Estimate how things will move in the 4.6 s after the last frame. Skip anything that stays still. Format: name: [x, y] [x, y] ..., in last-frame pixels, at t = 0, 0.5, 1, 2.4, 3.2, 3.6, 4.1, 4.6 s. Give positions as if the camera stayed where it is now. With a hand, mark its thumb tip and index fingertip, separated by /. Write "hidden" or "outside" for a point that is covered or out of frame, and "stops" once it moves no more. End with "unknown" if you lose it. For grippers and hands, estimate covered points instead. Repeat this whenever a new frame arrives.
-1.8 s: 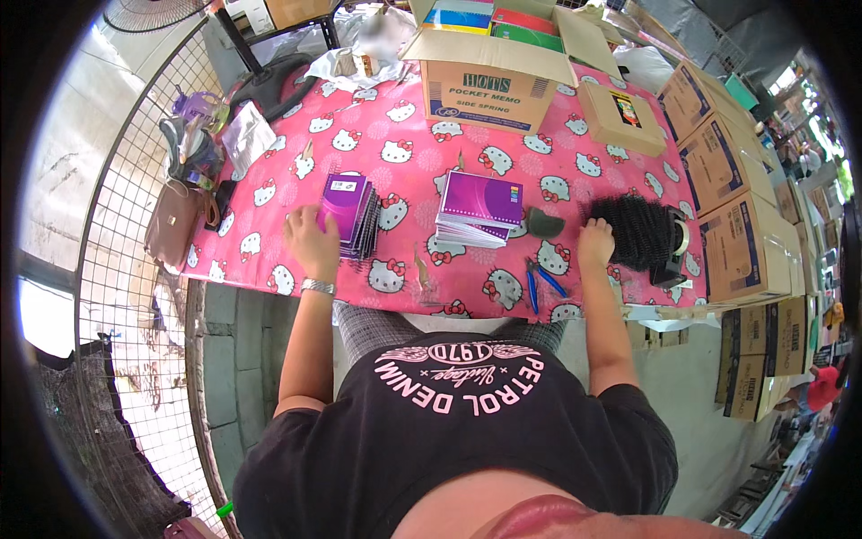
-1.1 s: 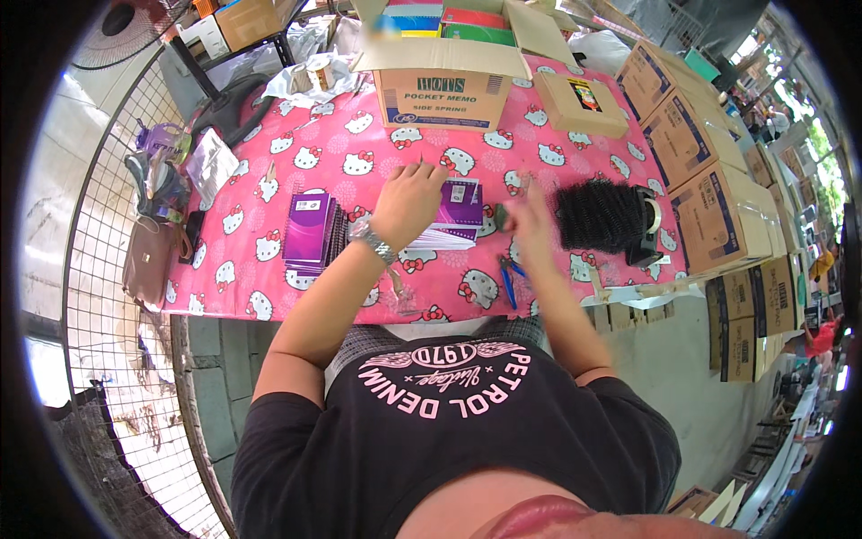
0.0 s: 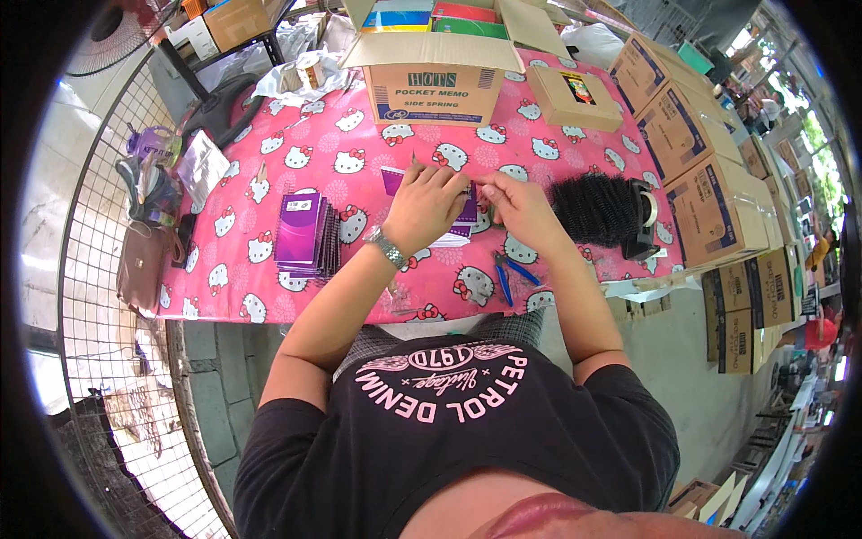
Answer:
purple pocket notebook: [436, 197] [432, 191] [440, 197] [450, 198] [441, 194] [439, 194] [451, 202] [456, 205]
dark green rubber pad: [494, 213] [489, 203] [470, 182] [500, 196] hidden hidden [488, 186] [459, 173]
black spiral binding coil: [498, 186] [511, 210] [508, 205] [459, 179] [447, 176] [446, 178] [483, 195] [476, 199]
left hand: [461, 197]/[464, 180] [450, 198]/[442, 181] [457, 208]/[446, 183] [439, 187]/[429, 173] [428, 186]/[426, 171] [432, 187]/[428, 172] [441, 197]/[430, 179] [445, 197]/[436, 179]
right hand: [482, 198]/[478, 178] [485, 209]/[497, 199] [482, 197]/[461, 177] [462, 173]/[465, 170] [439, 185]/[449, 165] [443, 185]/[449, 176] [480, 194]/[499, 187] [474, 190]/[457, 171]

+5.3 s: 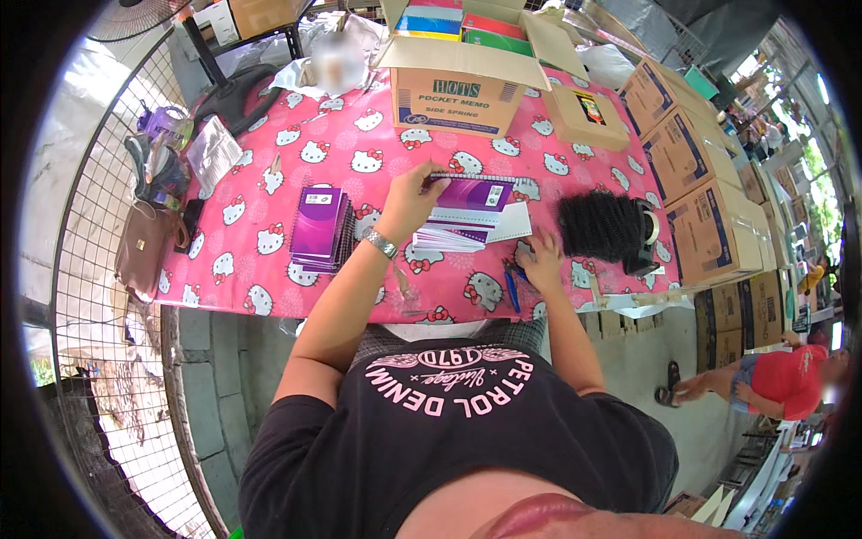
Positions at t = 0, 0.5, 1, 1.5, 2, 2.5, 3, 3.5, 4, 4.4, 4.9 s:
purple pocket notebook: [471, 193] [468, 191] [464, 181] [328, 233] [321, 222] stops
blue-handled cutting pliers: [513, 279] [488, 232] [458, 235] [551, 275] stops
dark green rubber pad: [525, 248] hidden hidden hidden [521, 218] stops
black spiral binding coil: [485, 178] [475, 175] [470, 175] [428, 190] [386, 206] [346, 223] stops
black spiral binding coil: hidden hidden hidden hidden hidden hidden hidden [560, 200] [519, 212] stops
left hand: [446, 182]/[441, 176] [439, 188]/[438, 178] [428, 198]/[435, 175] [337, 197]/[340, 178] [366, 205]/[362, 176] [434, 198]/[430, 171] [456, 202]/[467, 173] [481, 209]/[483, 195] stops
right hand: [514, 257]/[526, 237] [484, 258]/[504, 222] [468, 237]/[459, 215] [514, 236]/[527, 242] [461, 231]/[462, 208] [480, 193]/[477, 165] [470, 211]/[480, 192] [558, 208]/[557, 197] [512, 212]/[508, 198] stops

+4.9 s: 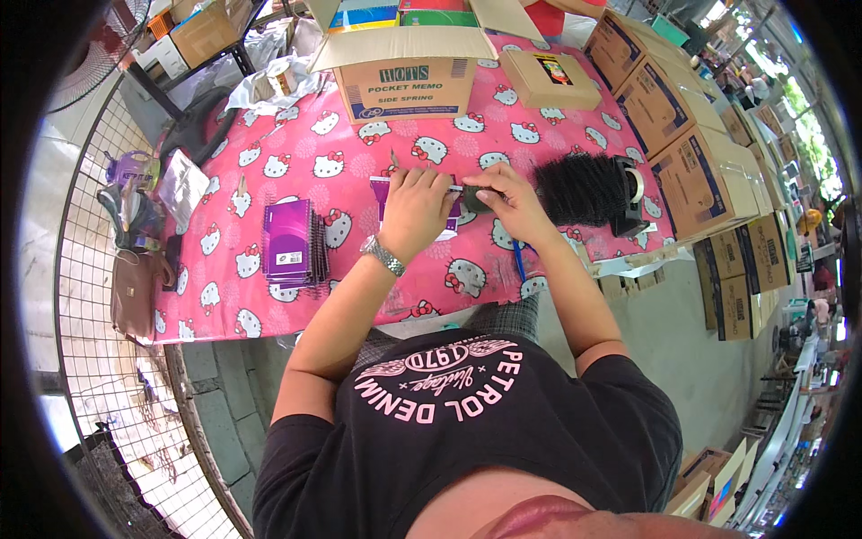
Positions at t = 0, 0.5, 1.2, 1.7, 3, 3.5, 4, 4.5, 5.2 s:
purple pocket notebook: [416, 198] [415, 199] [421, 195] [431, 192] [431, 196] [431, 180] [434, 175] [399, 163] [281, 236]
blue-handled cutting pliers: [520, 256] [520, 256] [520, 256] [520, 256] [520, 256] [517, 237] [411, 211] [425, 227] [492, 257]
dark green rubber pad: [474, 201] [474, 201] [472, 187] [456, 181] [435, 158] [477, 201] stops
black spiral binding coil: [486, 189] [483, 192] [504, 190] [487, 200] [438, 178] [432, 160] [436, 157] [396, 151] [262, 235]
left hand: [451, 196]/[446, 180] [456, 196]/[454, 180] [447, 195]/[431, 181] [453, 207]/[440, 182] [416, 185]/[403, 172] [403, 173]/[398, 167] [400, 178]/[397, 170] [361, 186]/[357, 178] [337, 187]/[330, 173]
right hand: [481, 195]/[467, 181] [475, 197]/[468, 178] [467, 193]/[480, 187] [472, 190]/[456, 175] [462, 160]/[425, 153] [503, 237]/[521, 209] [425, 230]/[432, 186] [434, 231]/[431, 199] [450, 222]/[457, 159]

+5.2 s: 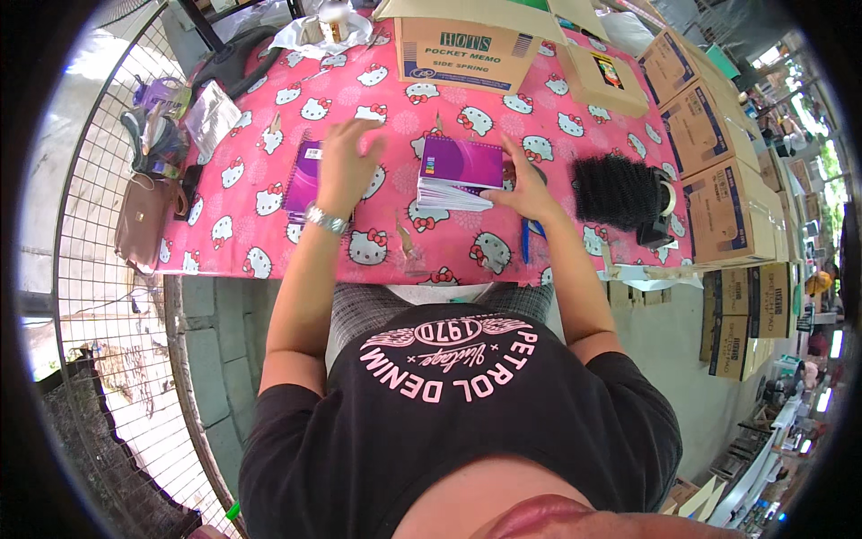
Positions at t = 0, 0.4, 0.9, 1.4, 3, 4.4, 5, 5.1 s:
purple pocket notebook: [462, 162] [461, 156] [449, 154] [443, 133] [453, 165] [450, 163] [479, 176] [478, 173]
dark green rubber pad: [537, 177] [537, 177] [537, 177] [537, 177] [537, 177] [523, 181] [536, 156] [526, 159]
black spiral binding coil: hidden hidden hidden hidden [529, 168] [516, 189] [540, 191] [539, 189]
left hand: [381, 138]/[376, 123] [461, 145]/[457, 140] [448, 149]/[445, 138] [440, 123]/[435, 108] [496, 169]/[471, 149] [472, 172]/[460, 153] [489, 181]/[478, 154] [489, 179]/[479, 150]
right hand: [486, 195]/[503, 136] [491, 182]/[504, 127] [482, 193]/[495, 168] [480, 188]/[482, 182] [526, 169]/[519, 156] [526, 201]/[522, 180] [546, 161]/[515, 153] [539, 164]/[512, 157]

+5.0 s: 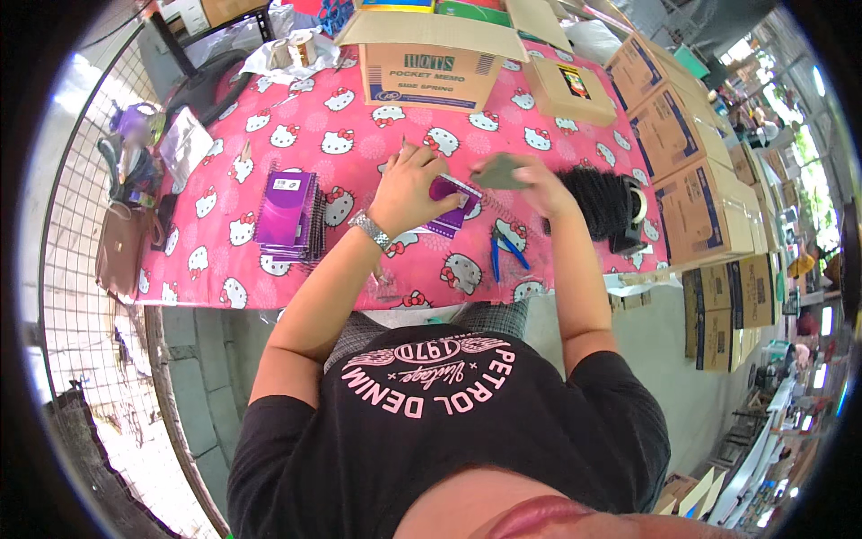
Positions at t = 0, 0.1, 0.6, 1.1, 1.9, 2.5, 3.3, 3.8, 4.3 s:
purple pocket notebook: [444, 195] [444, 193] [445, 193] [446, 191] [439, 178] [441, 172] [346, 151] [285, 206] [285, 206]
purple pocket notebook: hidden hidden hidden hidden [419, 201] [419, 201] [419, 201] [419, 201] [435, 191]
blue-handled cutting pliers: [501, 247] [501, 247] [501, 247] [501, 247] [501, 244] [419, 197] [494, 215] [495, 255] [495, 255]
dark green rubber pad: [500, 172] [490, 176] [466, 158] [476, 148] [488, 191] stops
black spiral binding coil: [505, 208] [504, 205] [482, 186] [463, 181] [446, 157] [443, 156] [350, 149] [263, 201] [263, 201]
left hand: [455, 199]/[443, 173] [455, 197]/[444, 168] [435, 180]/[428, 158] [434, 176]/[428, 154] [415, 167]/[404, 152] [403, 175]/[400, 161] [329, 147]/[334, 131] [381, 179]/[389, 158] [423, 201]/[435, 192]
right hand: [510, 176]/[480, 170] [504, 179]/[477, 174] [470, 166]/[458, 152] [499, 143]/[460, 136] [489, 258]/[508, 233] [420, 217]/[427, 178] [480, 220]/[490, 191] [545, 190]/[551, 187] [551, 179]/[552, 172]

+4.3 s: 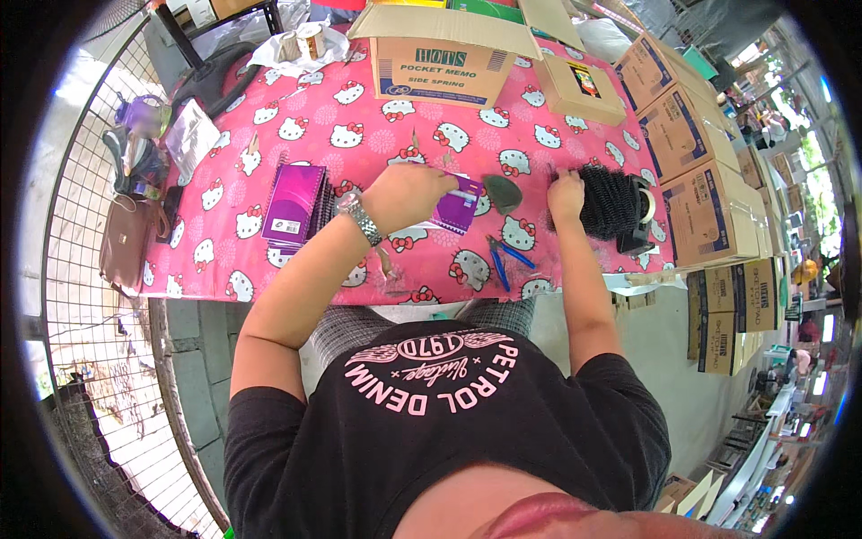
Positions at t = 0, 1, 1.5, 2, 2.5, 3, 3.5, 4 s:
dark green rubber pad: [502, 193] [502, 193] [498, 196] [509, 176] [498, 192] [499, 190] [500, 188] [482, 176]
black spiral binding coil: [554, 186] [506, 190] [500, 204] [519, 208] [528, 206] [481, 181] [499, 200] [504, 204]
left hand: [432, 201]/[443, 192] [471, 198]/[477, 180] [462, 192]/[456, 175] [465, 204]/[457, 179] [464, 193]/[455, 171] [453, 191]/[445, 170] [447, 193]/[443, 168] [447, 192]/[440, 163]
right hand: [559, 179]/[560, 173] [491, 196]/[490, 170] [505, 206]/[497, 195] [519, 180]/[485, 173] [493, 175]/[499, 167] [468, 193]/[478, 179] [491, 161]/[499, 167] [495, 181]/[470, 172]

